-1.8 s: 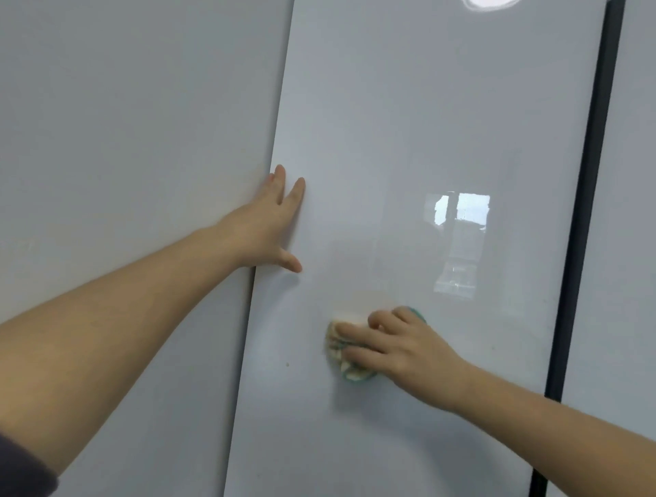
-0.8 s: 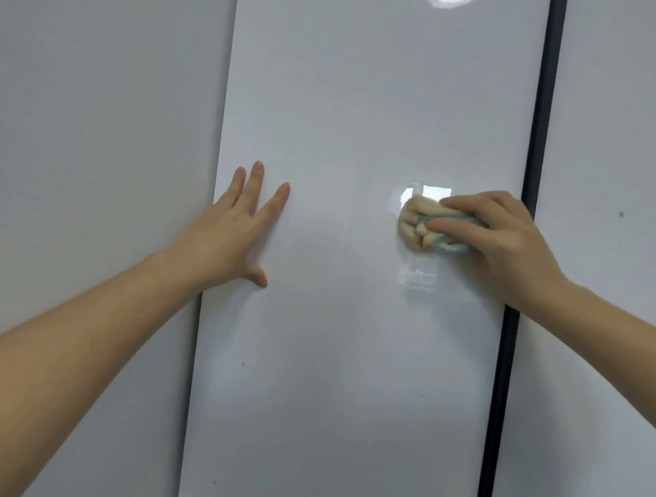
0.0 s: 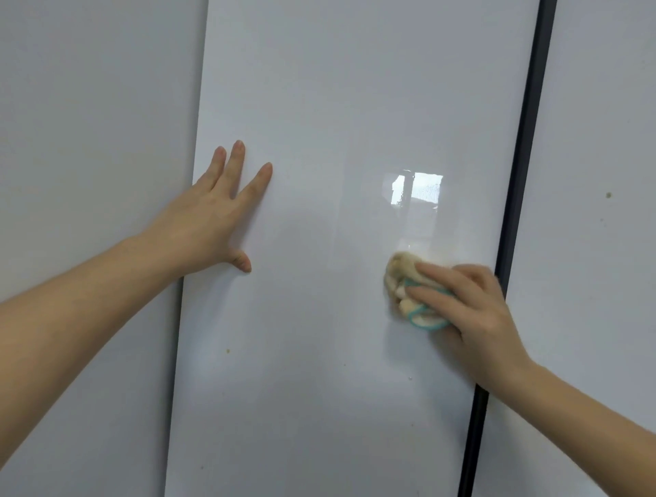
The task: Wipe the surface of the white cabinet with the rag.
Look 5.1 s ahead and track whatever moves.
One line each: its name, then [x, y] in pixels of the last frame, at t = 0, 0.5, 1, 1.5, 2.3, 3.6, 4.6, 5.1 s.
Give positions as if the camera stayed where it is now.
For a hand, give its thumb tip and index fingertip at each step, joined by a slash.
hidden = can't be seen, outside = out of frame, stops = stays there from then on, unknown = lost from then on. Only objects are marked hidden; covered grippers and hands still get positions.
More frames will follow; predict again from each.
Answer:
cream rag with teal trim: [416, 291] [374, 356] [335, 391] [281, 345] [225, 347] [278, 134] [286, 147] [269, 311]
left hand: [257, 269]/[268, 157] [256, 267]/[267, 156] [255, 269]/[266, 159] [256, 266]/[269, 160] [237, 241]/[264, 162] [220, 249]/[256, 179] [229, 237]/[270, 176] [240, 260]/[268, 176]
right hand: [435, 300]/[414, 284] [384, 347]/[368, 342] [335, 379]/[323, 384] [288, 329]/[272, 342] [223, 339]/[219, 345] [303, 146]/[271, 120] [304, 141]/[281, 142] [280, 296]/[265, 310]

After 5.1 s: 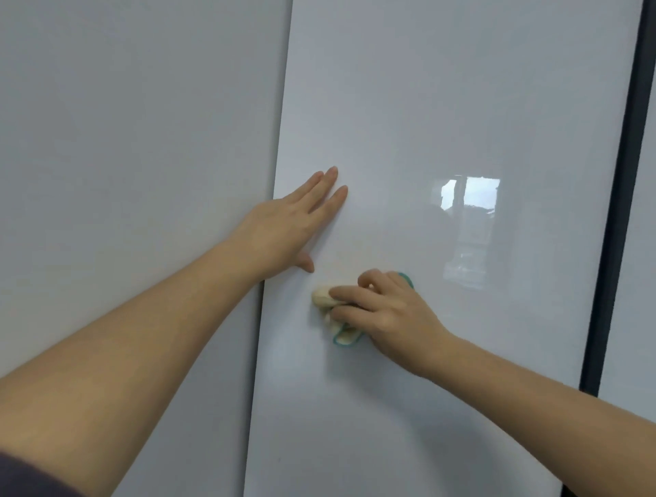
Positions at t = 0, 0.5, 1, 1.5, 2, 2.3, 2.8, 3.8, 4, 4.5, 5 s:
cream rag with teal trim: [346, 310] [284, 332] [328, 409] [359, 435] [433, 442] [472, 431] [499, 469] outside outside outside [417, 445]
left hand: [316, 261]/[345, 180] [311, 259]/[343, 180] [312, 261]/[343, 182] [320, 308]/[336, 228] [334, 338]/[333, 240] [338, 338]/[334, 239] [343, 345]/[334, 246] [337, 381]/[333, 295] [338, 380]/[334, 296] [339, 380]/[334, 296] [325, 371]/[331, 299]
right hand: [358, 295]/[342, 309] [296, 323]/[286, 332] [320, 408]/[321, 412] [359, 427]/[354, 435] [440, 436]/[428, 440] [490, 424]/[463, 420] [512, 468]/[497, 461] outside outside [471, 487]/[466, 487] [425, 433]/[414, 425]

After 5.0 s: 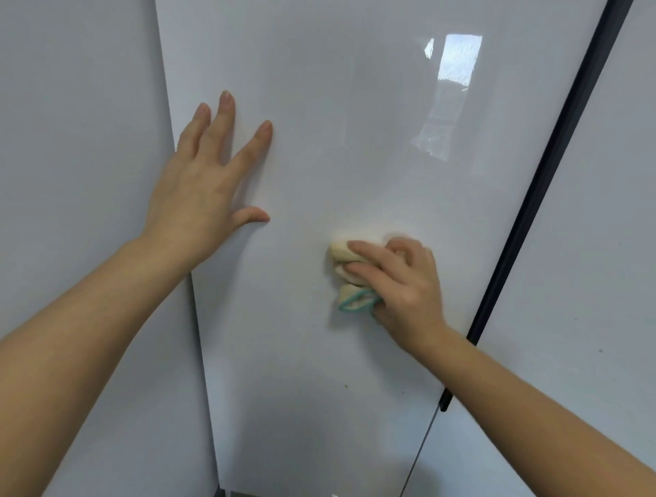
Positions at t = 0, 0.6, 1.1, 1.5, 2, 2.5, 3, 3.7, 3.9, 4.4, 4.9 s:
cream rag with teal trim: [359, 273] [304, 350] [263, 355] [239, 360] [236, 368] [319, 393] [375, 378] [392, 367] [376, 384] [346, 320] [325, 262]
left hand: [264, 213]/[260, 122] [252, 211]/[245, 118] [246, 210]/[240, 118] [240, 211]/[238, 121] [240, 210]/[236, 122] [250, 247]/[236, 164] [266, 295]/[260, 226] [268, 297]/[259, 234] [268, 298]/[260, 234] [268, 298]/[257, 236] [268, 300]/[241, 232]
right hand: [367, 262]/[356, 256] [303, 347]/[295, 349] [261, 354]/[255, 355] [243, 370]/[237, 371] [243, 379]/[240, 386] [316, 389]/[313, 396] [374, 375]/[365, 376] [390, 366]/[384, 360] [379, 375]/[362, 376] [349, 308]/[337, 305] [331, 249]/[324, 245]

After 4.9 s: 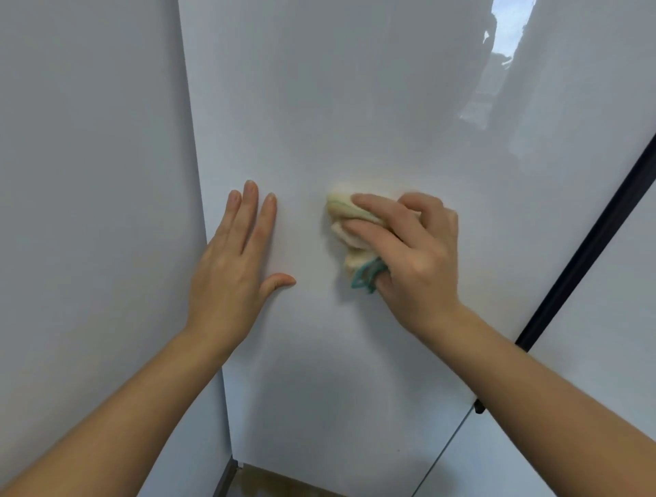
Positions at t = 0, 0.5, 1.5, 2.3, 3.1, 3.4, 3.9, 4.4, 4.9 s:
cream rag with teal trim: [359, 238] [332, 247] [328, 416] [286, 448] [254, 486] [255, 474] [256, 467] [259, 425] [251, 381]
left hand: [290, 277]/[263, 198] [285, 278]/[257, 198] [282, 415]/[290, 427] [271, 496]/[268, 467] [241, 484]/[239, 492] [244, 462]/[244, 474] [243, 460]/[243, 465] [240, 419]/[245, 420] [230, 371]/[235, 370]
right hand: [368, 222]/[359, 217] [341, 237]/[329, 233] [327, 370]/[310, 379] [300, 440]/[303, 423] [268, 485]/outside [272, 479]/[268, 485] [272, 472]/[271, 473] [281, 432]/[276, 436] [275, 385]/[271, 384]

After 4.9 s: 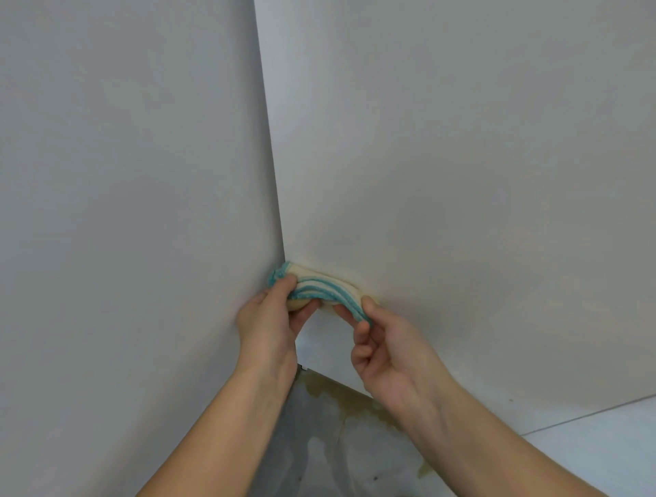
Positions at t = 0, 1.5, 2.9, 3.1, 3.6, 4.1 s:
cream rag with teal trim: [323, 291] [352, 405] [450, 244] [489, 267] [418, 425] [407, 428]
left hand: [295, 276]/[302, 276] [338, 396]/[335, 399] [395, 217]/[406, 218] [427, 234]/[441, 227] [391, 406]/[392, 408] [387, 418]/[382, 419]
right hand: [354, 301]/[348, 298] [374, 411]/[367, 421] [534, 262]/[503, 254] [578, 302]/[538, 294] [454, 435]/[446, 439] [431, 438]/[429, 443]

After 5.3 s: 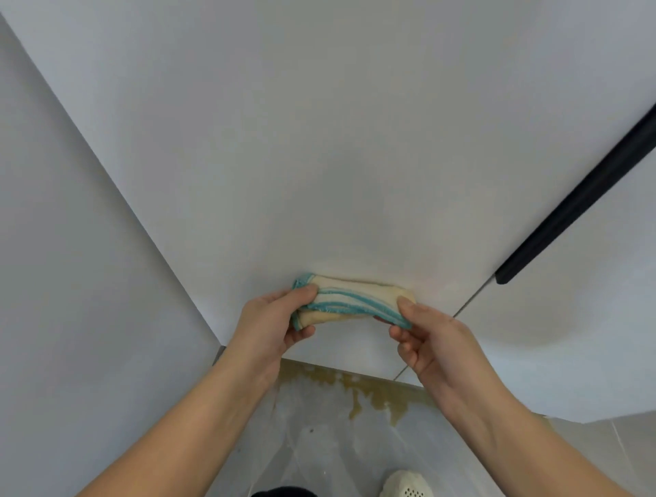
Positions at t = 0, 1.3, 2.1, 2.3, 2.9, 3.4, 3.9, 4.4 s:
cream rag with teal trim: [353, 301] [368, 391] [367, 385] [367, 378] [388, 339] [439, 244] outside hidden
left hand: [315, 287]/[320, 293] [346, 380]/[346, 384] [346, 377]/[346, 380] [344, 372]/[343, 374] [360, 330]/[361, 335] [385, 227]/[393, 230] outside unknown
right hand: [394, 301]/[386, 304] [398, 397]/[389, 403] [389, 389]/[388, 390] [391, 382]/[389, 383] [423, 341]/[417, 342] [502, 244]/[484, 242] outside unknown

